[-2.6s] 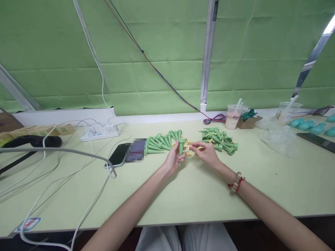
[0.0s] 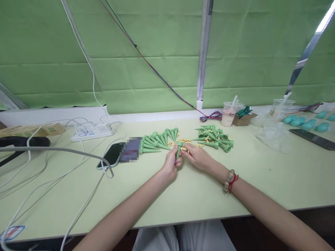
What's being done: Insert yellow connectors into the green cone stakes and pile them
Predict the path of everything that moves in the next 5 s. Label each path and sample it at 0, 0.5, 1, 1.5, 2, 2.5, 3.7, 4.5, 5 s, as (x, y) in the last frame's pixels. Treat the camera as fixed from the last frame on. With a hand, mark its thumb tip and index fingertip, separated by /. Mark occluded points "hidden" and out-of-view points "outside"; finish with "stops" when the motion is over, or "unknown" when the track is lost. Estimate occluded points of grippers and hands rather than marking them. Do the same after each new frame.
green cone stake: (178, 151) (183, 144) (180, 151) (180, 148) (178, 151) (180, 148) (177, 148) (176, 150) (181, 150)
left hand: (179, 141)/(179, 151) (186, 144)/(185, 142) (182, 140)/(180, 148) (182, 146)/(184, 144) (178, 141)/(179, 146) (177, 144)/(183, 145) (179, 146)/(182, 147) (174, 141)/(180, 144) (179, 145)/(182, 152)
right hand: (184, 150)/(184, 154) (186, 142)/(190, 154) (185, 149)/(190, 156) (182, 147)/(190, 158) (183, 149)/(185, 152) (183, 150)/(188, 159) (182, 152)/(189, 162) (183, 148)/(184, 155) (185, 154)/(189, 162)

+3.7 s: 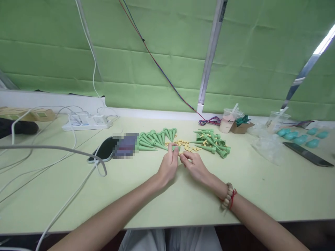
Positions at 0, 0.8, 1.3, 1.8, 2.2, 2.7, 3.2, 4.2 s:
left hand: (178, 147)/(180, 148) (173, 141)/(178, 145) (177, 146)/(180, 154) (177, 148)/(180, 147) (179, 150)/(181, 147) (178, 145)/(180, 144) (179, 149)/(183, 148) (182, 148)/(187, 147)
right hand: (180, 154)/(186, 164) (181, 149)/(181, 157) (183, 156)/(186, 164) (181, 154)/(182, 167) (182, 151)/(182, 166) (180, 156)/(181, 155) (182, 157)/(185, 167) (183, 149)/(184, 169)

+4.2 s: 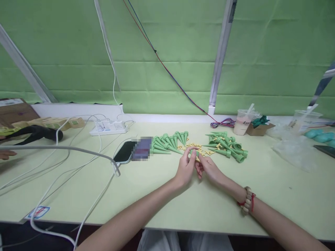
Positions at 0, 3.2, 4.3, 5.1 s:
right hand: (196, 152)/(199, 172) (196, 155)/(201, 167) (208, 149)/(203, 147) (195, 159)/(192, 159)

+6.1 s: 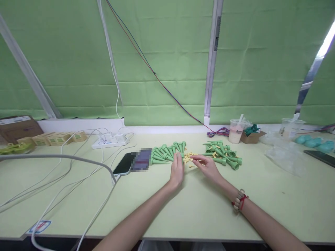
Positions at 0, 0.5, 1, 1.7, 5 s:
right hand: (192, 160)/(189, 159) (192, 161)/(195, 170) (192, 163)/(193, 169) (189, 163)/(191, 164) (190, 163)/(190, 161)

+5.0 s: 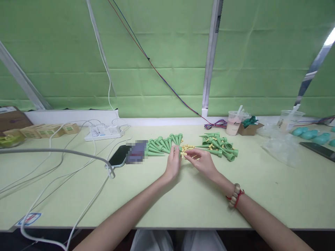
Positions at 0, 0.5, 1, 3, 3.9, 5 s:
green cone stake: hidden (179, 151) hidden (194, 147) (207, 142) hidden
green cone stake: (154, 153) (154, 153) (154, 153) (154, 153) (175, 151) (183, 155)
right hand: (185, 156)/(184, 154) (185, 155)/(184, 158) (187, 157)/(187, 163) (193, 146)/(196, 143) (209, 145)/(205, 142) (193, 156)/(191, 155)

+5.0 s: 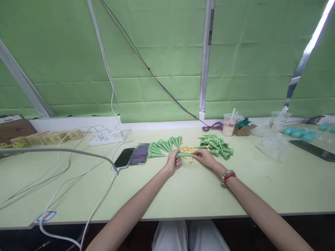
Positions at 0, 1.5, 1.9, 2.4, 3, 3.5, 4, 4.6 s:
green cone stake: (183, 155) (176, 157) (175, 160) (178, 161) (177, 162) (177, 158) (177, 156) (178, 155)
yellow connector: hidden (191, 159) (188, 155) (184, 155) (183, 157) (182, 158) (182, 163) (182, 159)
left hand: (181, 148)/(179, 153) (171, 143)/(179, 150) (171, 144)/(181, 153) (174, 147)/(183, 154) (174, 146)/(183, 153) (175, 149)/(181, 154) (175, 152)/(179, 155) (176, 148)/(181, 154)
right hand: (193, 156)/(191, 156) (189, 152)/(189, 154) (189, 152)/(190, 154) (185, 155)/(183, 154) (184, 157)/(182, 156) (184, 159)/(182, 158) (182, 161)/(181, 163) (183, 159)/(183, 163)

